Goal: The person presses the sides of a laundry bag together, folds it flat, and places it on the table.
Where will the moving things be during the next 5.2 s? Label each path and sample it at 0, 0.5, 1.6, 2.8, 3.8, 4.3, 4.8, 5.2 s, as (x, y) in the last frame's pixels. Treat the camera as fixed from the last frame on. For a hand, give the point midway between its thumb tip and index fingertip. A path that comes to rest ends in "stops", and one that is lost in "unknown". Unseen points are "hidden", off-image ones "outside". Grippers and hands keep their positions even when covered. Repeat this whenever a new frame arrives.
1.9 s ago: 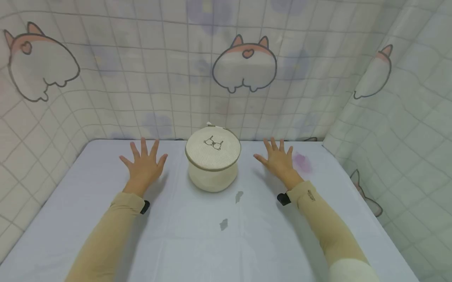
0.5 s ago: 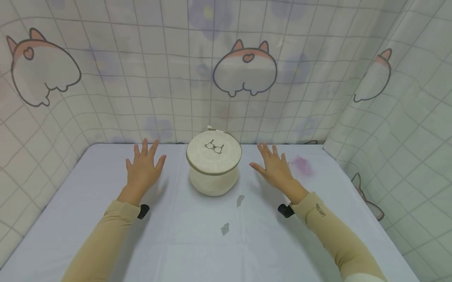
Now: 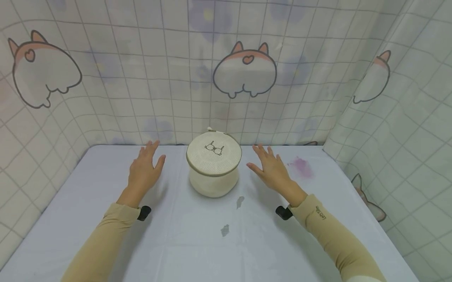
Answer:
left hand: (163, 148) (169, 147) (181, 147) (188, 148) (190, 150) stops
right hand: (249, 155) (247, 153) (243, 149) (237, 149) (236, 151) stops

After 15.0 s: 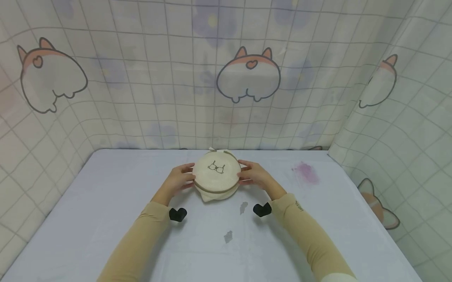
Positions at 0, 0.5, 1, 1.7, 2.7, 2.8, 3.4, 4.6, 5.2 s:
left hand: (195, 169) (196, 170) (197, 171) (197, 173) (196, 171) (195, 171) (201, 168) (210, 171) unknown
right hand: (237, 166) (236, 168) (236, 169) (236, 170) (236, 168) (236, 167) (236, 164) (223, 172) (223, 174)

